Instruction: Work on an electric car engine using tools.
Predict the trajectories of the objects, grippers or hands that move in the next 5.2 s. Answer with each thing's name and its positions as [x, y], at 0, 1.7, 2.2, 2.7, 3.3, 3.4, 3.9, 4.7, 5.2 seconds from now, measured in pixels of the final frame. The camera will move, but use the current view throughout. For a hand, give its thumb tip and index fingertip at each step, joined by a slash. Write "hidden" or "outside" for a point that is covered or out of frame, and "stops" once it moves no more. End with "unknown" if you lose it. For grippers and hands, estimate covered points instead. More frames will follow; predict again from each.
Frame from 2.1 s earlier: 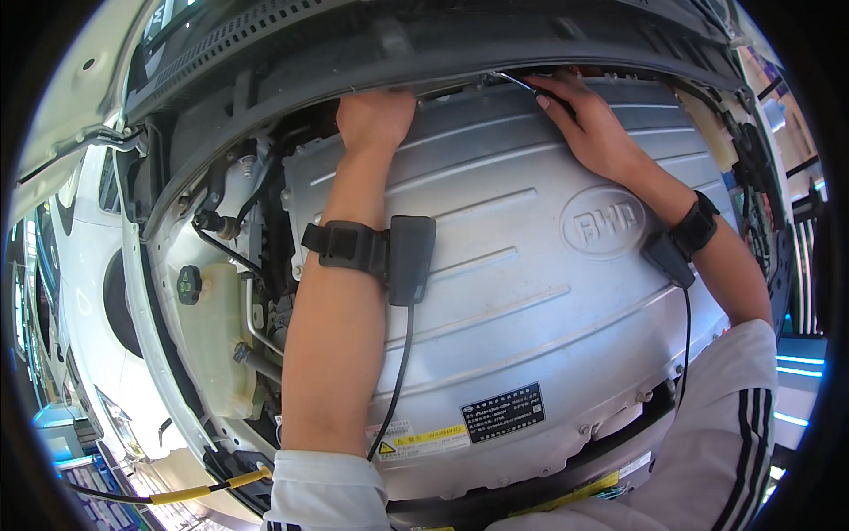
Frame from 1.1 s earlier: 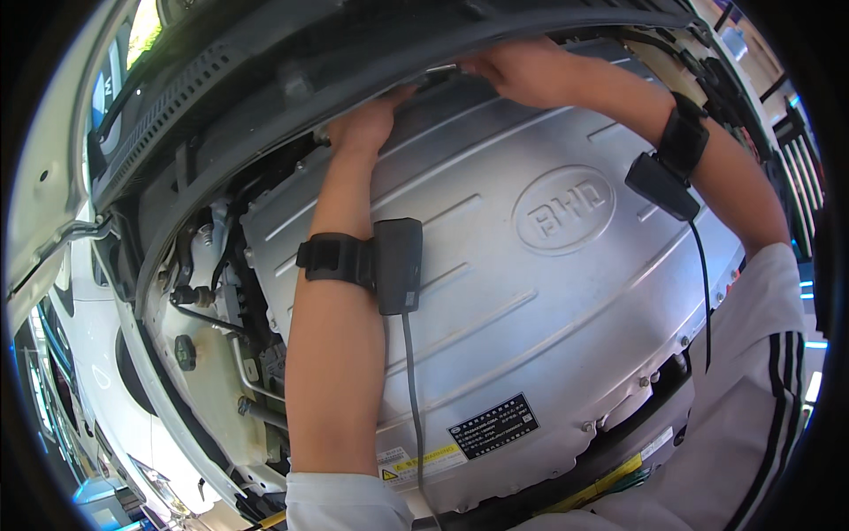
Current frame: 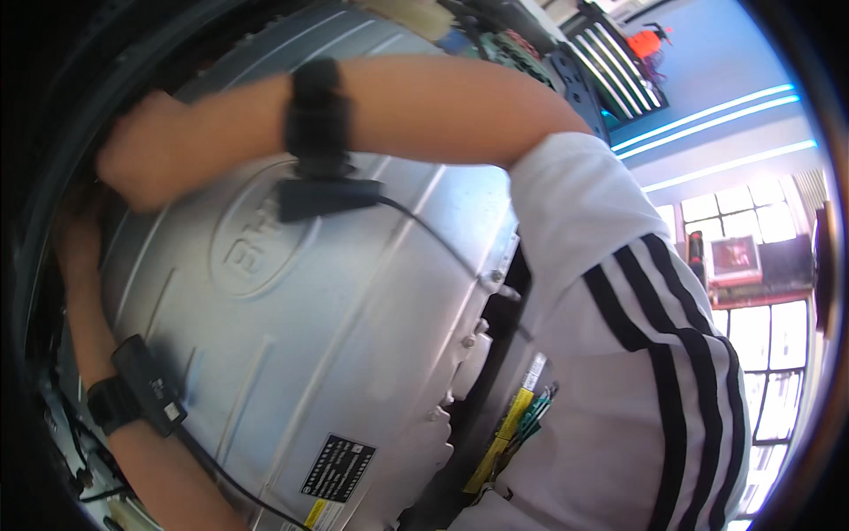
ratchet wrench with black grip: hidden hidden hidden [133, 129] [119, 149] [108, 157] [114, 175] [121, 152] [139, 117]
left hand: [83, 202]/[78, 192] [107, 152]/[90, 152] [108, 180]/[91, 175] [100, 180]/[87, 181] [106, 169]/[92, 173] [104, 176]/[91, 180] [100, 175]/[79, 176] [104, 171]/[86, 172] [106, 169]/[87, 171]

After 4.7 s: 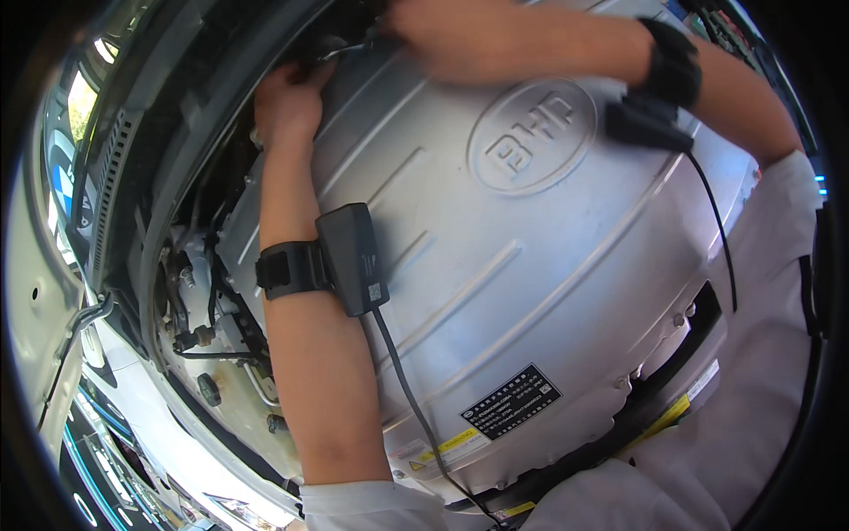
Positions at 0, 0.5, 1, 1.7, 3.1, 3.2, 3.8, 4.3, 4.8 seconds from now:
ratchet wrench with black grip: [363, 46] [382, 21] [349, 77] [339, 91] [346, 87] [341, 103] outside [433, 2] outside
left hand: [339, 62]/[312, 63] [341, 60]/[314, 63] [329, 70]/[300, 68] [330, 71]/[303, 67] [329, 67]/[305, 65] [340, 67]/[316, 63] [313, 59]/[311, 59] [328, 60]/[330, 61] [328, 63]/[330, 62]
right hand: [417, 61]/[419, 47] [417, 18]/[409, 2] [408, 109]/[410, 96] [389, 140]/[412, 125] [384, 118]/[400, 97] [368, 153]/[389, 126] outside [467, 7]/outside [475, 1]/outside

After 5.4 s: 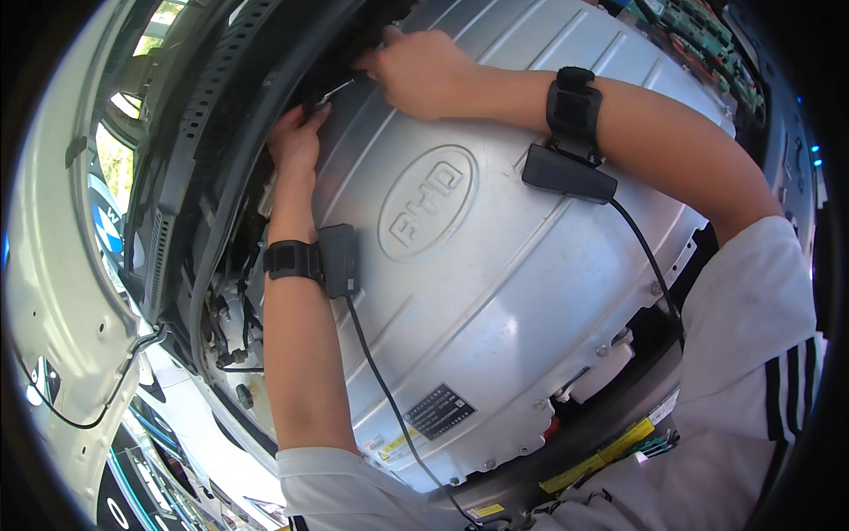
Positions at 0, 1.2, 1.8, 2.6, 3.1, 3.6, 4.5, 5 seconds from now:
ratchet wrench with black grip: [352, 81] [331, 90] [340, 72] [335, 92] [343, 82] [350, 73] [332, 104] [356, 66]
left hand: [325, 105]/[313, 105] [326, 102]/[316, 110] [341, 98]/[323, 101] [322, 104]/[307, 103] [323, 99]/[311, 101] stops
right hand: [386, 78]/[368, 66] [382, 118]/[382, 107] [366, 87]/[364, 81] [355, 104]/[360, 89] [329, 128]/[322, 117] [365, 77]/[366, 60] [374, 117]/[372, 107] [380, 81]/[383, 69]

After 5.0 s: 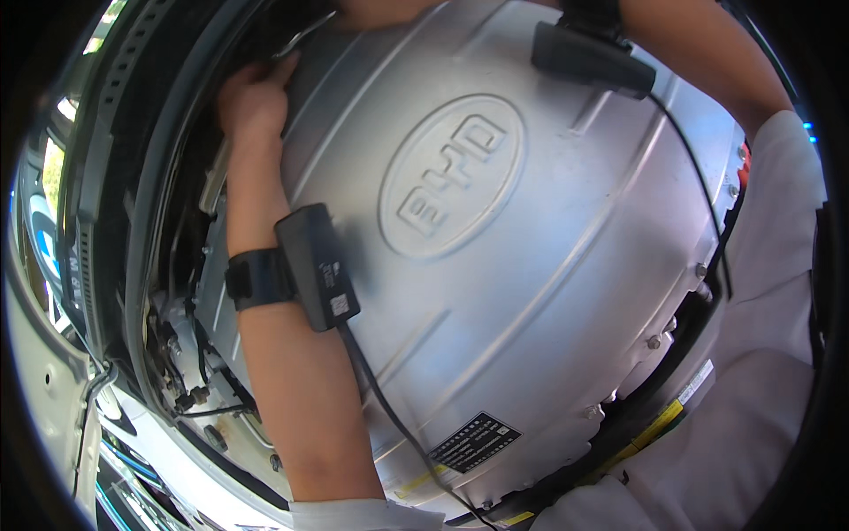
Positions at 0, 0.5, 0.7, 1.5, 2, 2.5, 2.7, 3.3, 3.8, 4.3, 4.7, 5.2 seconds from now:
ratchet wrench with black grip: [325, 20] [327, 19] [328, 19] [317, 61] [311, 89] [298, 27] hidden hidden hidden hidden hidden hidden
left hand: [285, 63]/[253, 71] [277, 67]/[249, 69] [289, 68]/[261, 68] [266, 73]/[251, 77] [296, 56]/[279, 57] [287, 64]/[261, 72] [261, 70]/[251, 75] [268, 66]/[253, 66] [265, 68]/[246, 75] [265, 68]/[264, 78] [261, 82]/[245, 85] [266, 66]/[252, 74]
right hand: [360, 30]/[364, 18] [369, 72]/[359, 66] [378, 54]/[369, 48] [350, 39]/[345, 33] [371, 29]/[369, 24] [356, 65]/[355, 58] [327, 97]/[324, 89] [329, 46]/[328, 40] [315, 73]/[316, 67] [305, 94]/[306, 87] [328, 116]/[332, 107] [311, 103]/[309, 95]

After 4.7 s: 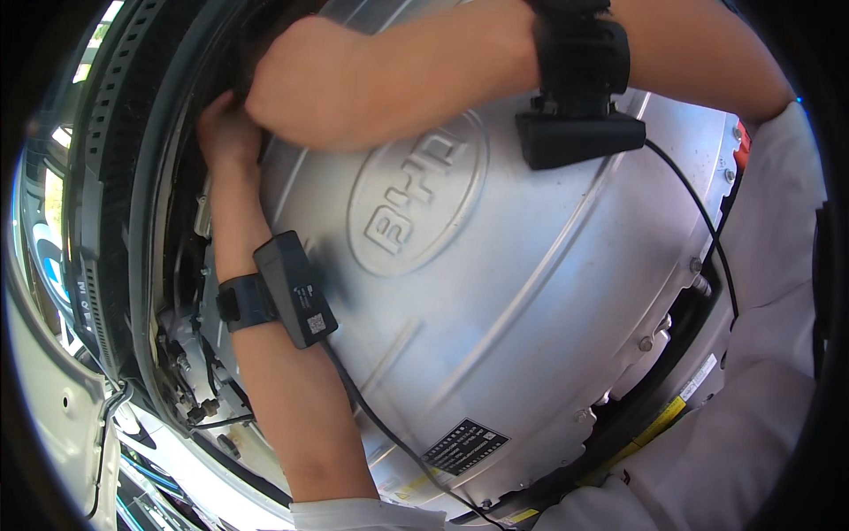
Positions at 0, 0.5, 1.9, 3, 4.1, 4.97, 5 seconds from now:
ratchet wrench with black grip: hidden hidden [251, 83] outside hidden hidden hidden
left hand: [251, 89]/[238, 92] [255, 73]/[243, 81] [273, 70]/[260, 78] outside/[494, 525] [732, 518]/[734, 505] unknown
right hand: [311, 120]/[315, 111] [294, 109]/[292, 101] [313, 148]/[298, 126] [416, 64]/[386, 18] unknown

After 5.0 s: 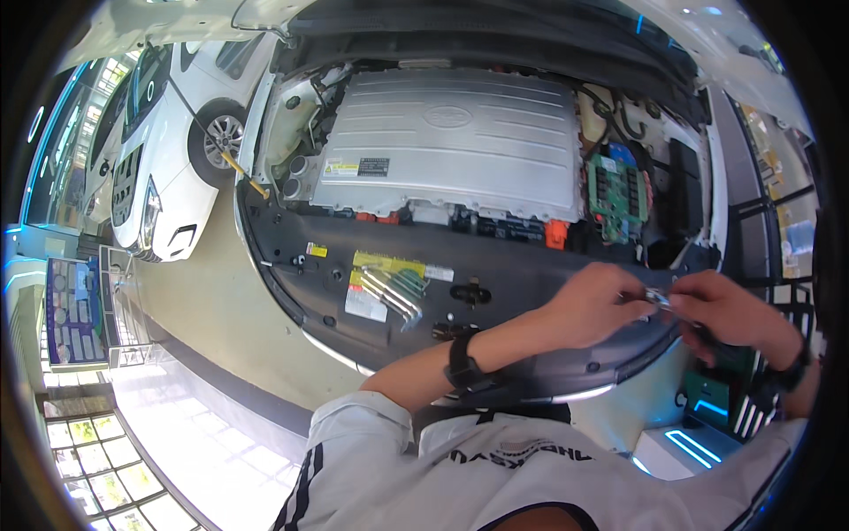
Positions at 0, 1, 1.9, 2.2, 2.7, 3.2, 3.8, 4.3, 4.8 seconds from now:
ratchet wrench with black grip: [671, 307] [521, 82] [528, 73] [528, 78] [520, 79] [515, 79] [517, 77] [528, 73] [524, 78]
left hand: [650, 306]/[635, 309] [499, 70]/[496, 64] [511, 67]/[504, 63] [513, 70]/[506, 64] [510, 70]/[504, 64] [489, 51]/[490, 51] [508, 72]/[498, 61] [508, 72]/[500, 62] [510, 71]/[504, 66]
right hand: [677, 301]/[677, 322] [518, 84]/[517, 75] [531, 74]/[526, 67] [526, 77]/[519, 70] [521, 85]/[519, 74] [520, 89]/[512, 76] [523, 88]/[520, 75] [529, 79]/[531, 69] [515, 83]/[521, 72]

